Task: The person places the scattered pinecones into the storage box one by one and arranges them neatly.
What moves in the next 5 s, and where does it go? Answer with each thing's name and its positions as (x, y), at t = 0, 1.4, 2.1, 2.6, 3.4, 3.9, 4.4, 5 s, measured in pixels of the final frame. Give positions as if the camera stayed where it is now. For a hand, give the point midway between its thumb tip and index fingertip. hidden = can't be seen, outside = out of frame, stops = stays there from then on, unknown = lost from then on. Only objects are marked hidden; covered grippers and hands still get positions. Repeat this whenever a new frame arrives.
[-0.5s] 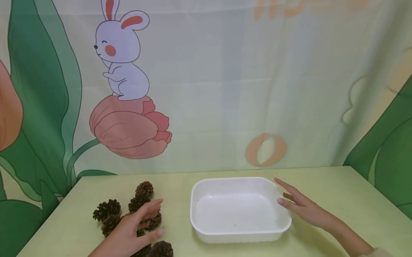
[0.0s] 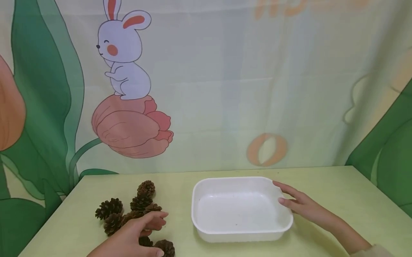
dark brown pinecone: (165, 248) (167, 249) (187, 236) (208, 227) (244, 215) (253, 210) (262, 215) (271, 216)
left hand: (170, 219) (179, 243) (197, 225) (214, 217) (245, 205) (255, 202) (262, 204) (270, 207)

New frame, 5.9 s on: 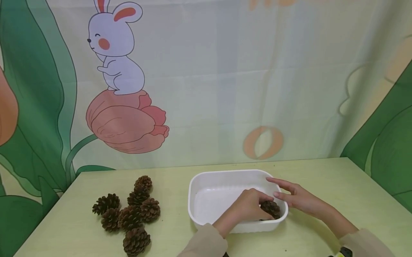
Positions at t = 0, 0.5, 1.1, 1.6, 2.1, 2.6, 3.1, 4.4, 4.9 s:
left hand: (268, 203) (267, 204) (266, 202) (258, 201) (240, 200) (213, 198) (186, 202) (140, 220) (141, 225)

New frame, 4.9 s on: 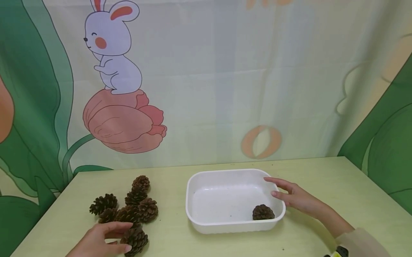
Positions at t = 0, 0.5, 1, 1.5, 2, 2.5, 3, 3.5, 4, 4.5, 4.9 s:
dark brown pinecone: (135, 241) (136, 241) (136, 242) (138, 241) (144, 236) (157, 223) (175, 215) (196, 208) (211, 205) (226, 205) (233, 206)
left hand: (139, 225) (140, 228) (140, 230) (144, 230) (152, 226) (164, 212) (181, 206) (199, 202) (213, 197) (227, 197) (233, 198)

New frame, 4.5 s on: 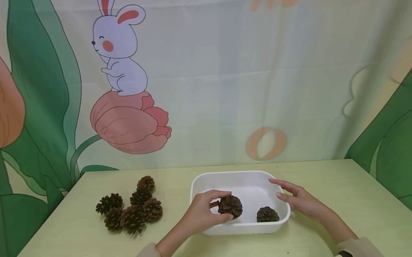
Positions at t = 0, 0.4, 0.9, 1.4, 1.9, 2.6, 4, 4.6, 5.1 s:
dark brown pinecone: (230, 207) (237, 208) (242, 212) (245, 214) stops
left hand: (231, 199) (237, 200) (242, 203) (245, 206) (247, 207) (248, 206) (212, 197) (189, 199) (171, 198)

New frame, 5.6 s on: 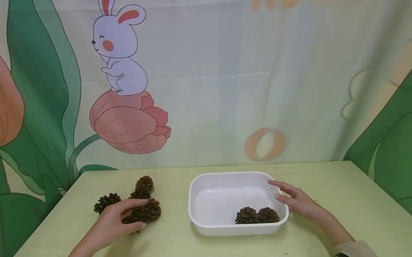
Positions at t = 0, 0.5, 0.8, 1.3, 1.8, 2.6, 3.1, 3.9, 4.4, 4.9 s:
reddish brown pinecone: (132, 217) (132, 220) (133, 221) (134, 221) (129, 218) (152, 208) (172, 204) (203, 203) (216, 206) (221, 211)
left hand: (153, 205) (145, 214) (145, 216) (142, 217) (141, 213) (159, 202) (178, 198) (204, 195) (216, 198) (222, 202)

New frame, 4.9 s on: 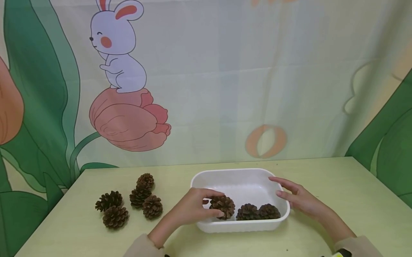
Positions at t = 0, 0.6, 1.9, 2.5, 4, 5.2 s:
reddish brown pinecone: (222, 208) (226, 212) (230, 213) stops
left hand: (223, 198) (227, 205) (228, 205) (225, 203) (171, 197) (159, 194)

